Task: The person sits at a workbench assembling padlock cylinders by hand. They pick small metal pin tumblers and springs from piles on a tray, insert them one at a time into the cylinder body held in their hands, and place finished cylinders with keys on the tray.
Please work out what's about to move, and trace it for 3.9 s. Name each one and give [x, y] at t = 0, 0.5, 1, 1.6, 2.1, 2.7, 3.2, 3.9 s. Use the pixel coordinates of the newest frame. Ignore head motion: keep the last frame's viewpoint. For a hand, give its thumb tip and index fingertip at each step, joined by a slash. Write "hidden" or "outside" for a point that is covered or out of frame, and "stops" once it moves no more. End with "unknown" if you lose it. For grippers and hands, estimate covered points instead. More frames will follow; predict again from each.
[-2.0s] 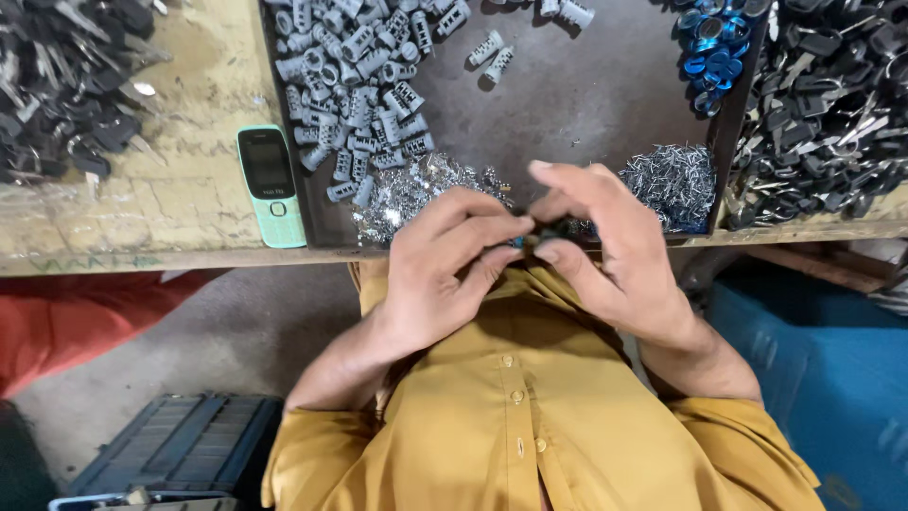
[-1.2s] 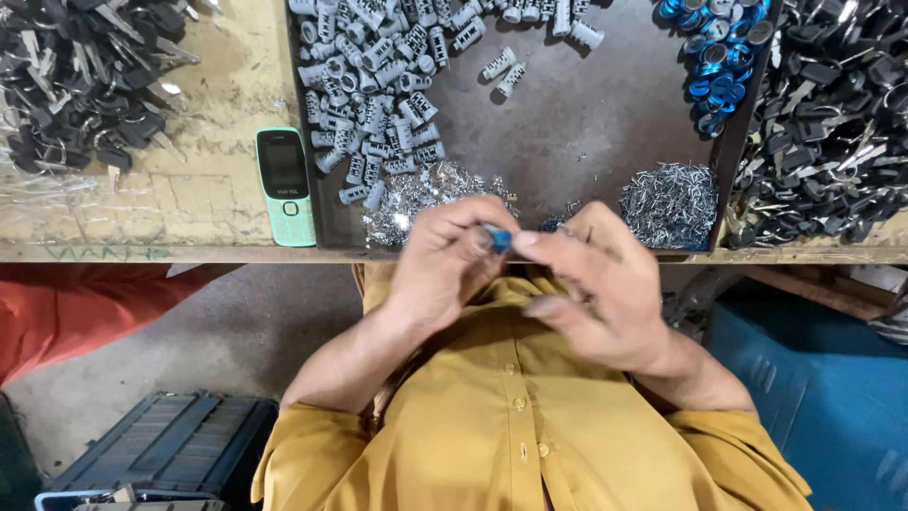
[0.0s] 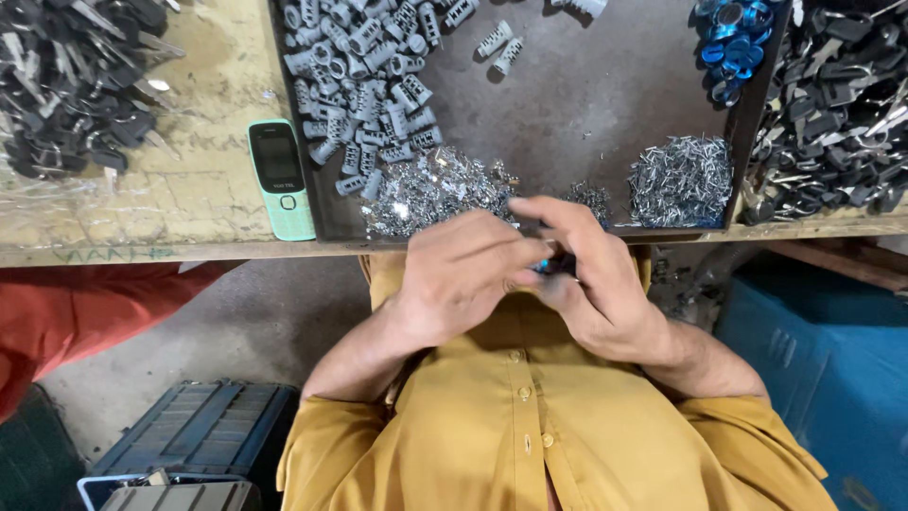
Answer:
gray lock cylinder with blue cap: [539, 264] [524, 253] outside hidden hidden hidden hidden hidden
left hand: [530, 270]/[532, 247] [511, 260]/[519, 233] [477, 243]/[459, 190] [421, 223]/[412, 211] [485, 242]/[467, 225] [525, 270]/[518, 264] [505, 254]/[499, 248] [538, 236]/[531, 240]
right hand: [546, 273]/[535, 208] [517, 316]/[519, 191] [772, 46]/outside [468, 206]/[458, 198] [504, 227]/[488, 216] [527, 277]/[544, 264] [599, 156]/[599, 145] [541, 232]/[559, 225]

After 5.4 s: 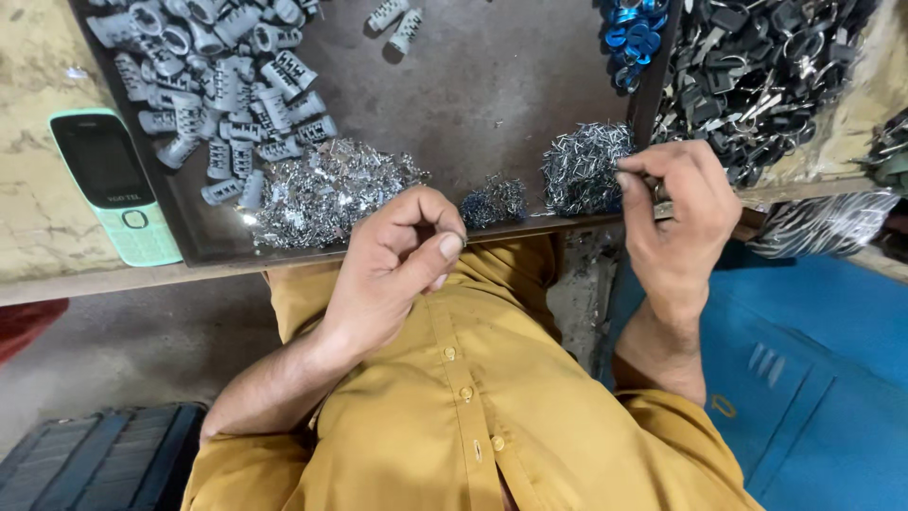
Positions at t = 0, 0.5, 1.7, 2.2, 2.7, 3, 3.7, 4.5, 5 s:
gray slotted lock cylinder: hidden hidden hidden hidden hidden [382, 55] [462, 222] [460, 248] [458, 258]
left hand: [457, 241]/[454, 241] [483, 230]/[484, 238] [457, 222]/[456, 224] [357, 240]/[353, 241] [349, 227]/[344, 230] [349, 229]/[344, 231] [433, 232]/[428, 233] [445, 246]/[426, 248] [449, 255]/[419, 254]
right hand: [624, 176]/[634, 168] [513, 235]/[524, 228] [474, 220]/[499, 202] [300, 106]/[290, 87] [300, 61]/[260, 44] [394, 75]/[369, 20] [469, 210]/[451, 195] [472, 230]/[449, 216] [462, 241]/[449, 232]

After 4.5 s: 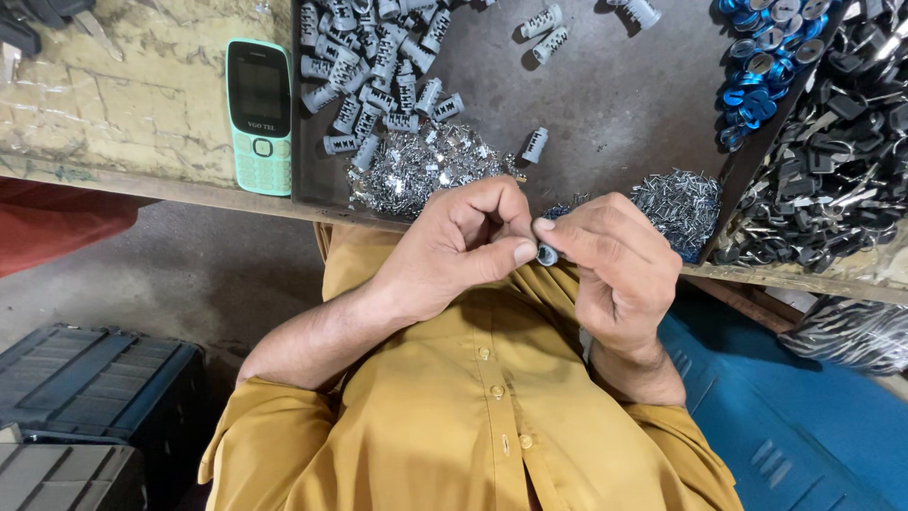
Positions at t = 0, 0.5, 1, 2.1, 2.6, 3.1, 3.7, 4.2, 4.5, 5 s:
gray slotted lock cylinder: [546, 254] [540, 263] [545, 254] [561, 237] [547, 233] [549, 236] [547, 244] [551, 242] stops
left hand: [530, 249]/[511, 247] [529, 259]/[501, 251] [527, 254]/[510, 246] [539, 249]/[539, 246] [525, 234]/[521, 225] [523, 232]/[528, 224] [532, 240]/[526, 228] [537, 238]/[524, 234] [529, 230]/[527, 233] [526, 242]/[541, 228]
right hand: [559, 240]/[548, 221] [549, 248]/[542, 236] [554, 238]/[545, 230] [577, 211]/[560, 201] [574, 207]/[557, 199] [547, 236]/[554, 213] [540, 245]/[556, 223] [544, 247]/[558, 222] [551, 236]/[564, 218] [529, 247]/[566, 227]

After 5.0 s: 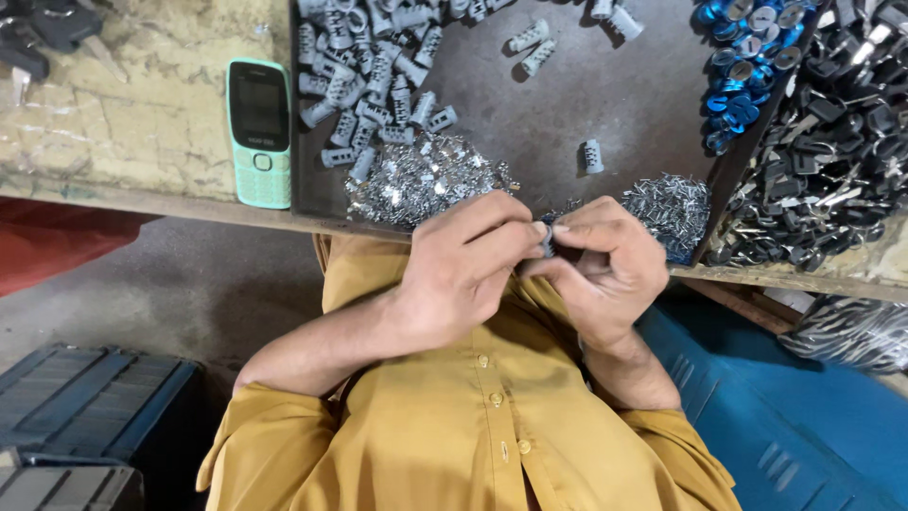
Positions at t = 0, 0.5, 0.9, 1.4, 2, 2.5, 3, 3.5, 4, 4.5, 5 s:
gray slotted lock cylinder: [546, 241] [491, 235] [497, 229] [504, 232] [504, 234] [536, 256] [528, 257] [523, 245] [518, 234] [540, 235] [541, 242]
round blue cylinder cap: hidden hidden hidden [676, 71] [676, 59] [548, 236] [536, 251] [531, 243] [525, 235] [550, 238] [550, 243]
black-headed key: hidden hidden hidden hidden hidden hidden hidden hidden [895, 200] [603, 249] [563, 247]
left hand: [522, 248]/[536, 234] [489, 233]/[491, 224] [501, 231]/[497, 215] [500, 230]/[501, 220] [502, 231]/[504, 222] [533, 266]/[527, 251] [533, 260]/[522, 245] [524, 260]/[529, 239] [525, 240]/[526, 224] [544, 245]/[554, 222] [531, 244]/[550, 219]
right hand: [526, 253]/[562, 233] [664, 123]/[685, 109] [772, 32]/[788, 6] [730, 76]/[736, 57] [683, 71]/[691, 63] [554, 255]/[566, 229] [542, 262]/[545, 240] [527, 275]/[550, 245] [847, 186]/[890, 186] [583, 263]/[624, 235] [535, 267]/[572, 232]

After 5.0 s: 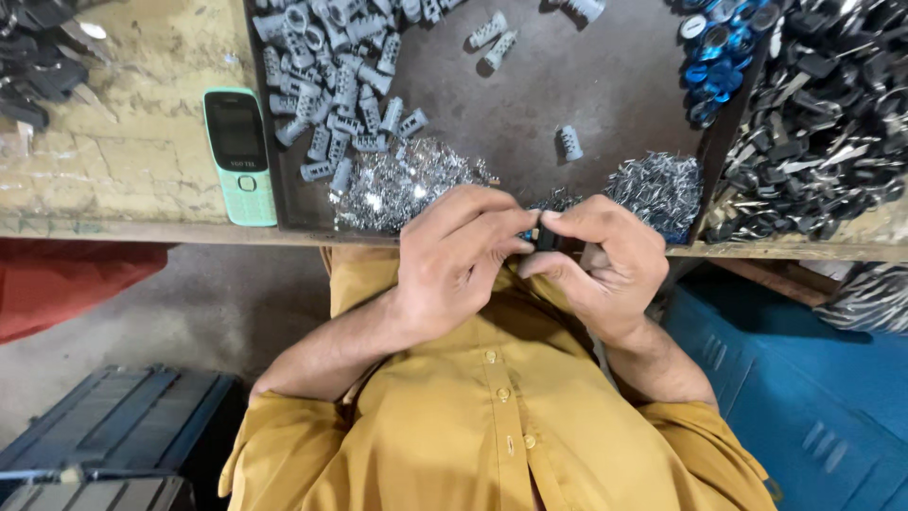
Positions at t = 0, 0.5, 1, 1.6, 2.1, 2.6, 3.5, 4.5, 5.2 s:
left hand: [512, 236]/[525, 210] [457, 209]/[449, 186] [409, 216]/[406, 207] [473, 269]/[464, 262] [495, 276]/[490, 268] [442, 229]/[436, 231] stops
right hand: [521, 260]/[554, 220] [769, 71]/outside [455, 201]/[444, 187] [495, 263]/[502, 269] [522, 264]/[536, 255] [568, 219]/[552, 197] [587, 222]/[562, 208] [643, 117]/[639, 109] [610, 124]/[601, 117]

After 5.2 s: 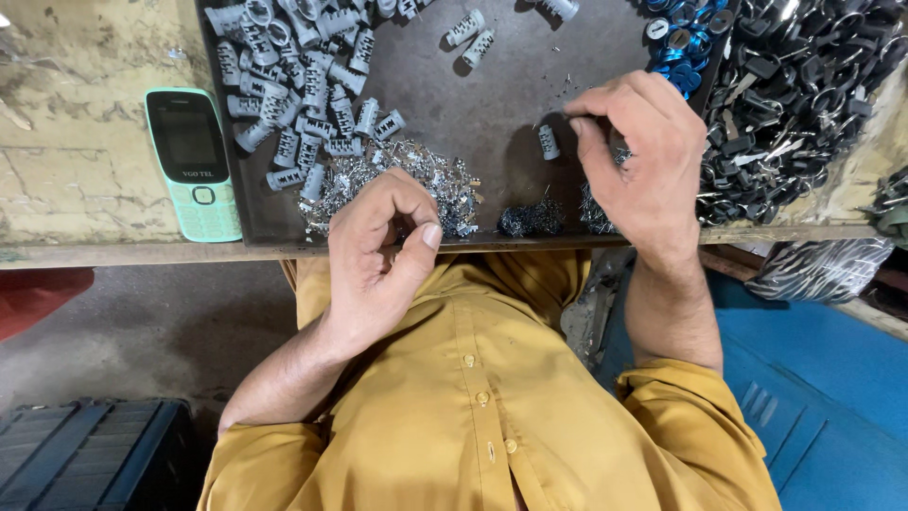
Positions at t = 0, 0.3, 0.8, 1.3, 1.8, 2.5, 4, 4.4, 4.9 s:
left hand: [433, 228]/[422, 232] [435, 229]/[420, 232] [433, 229]/[422, 232] [434, 228]/[421, 233] [435, 228]/[421, 230] [487, 249]/[480, 250] [498, 241]/[494, 242] [513, 255]/[511, 255] [525, 265]/[521, 266]
right hand: [587, 122]/[580, 115] [567, 122]/[560, 113] [580, 130]/[596, 122] [537, 156]/[539, 145] [536, 114]/[536, 104] [531, 238]/[534, 229] [585, 210]/[599, 180] [647, 212]/[659, 206] [656, 191]/[660, 195]

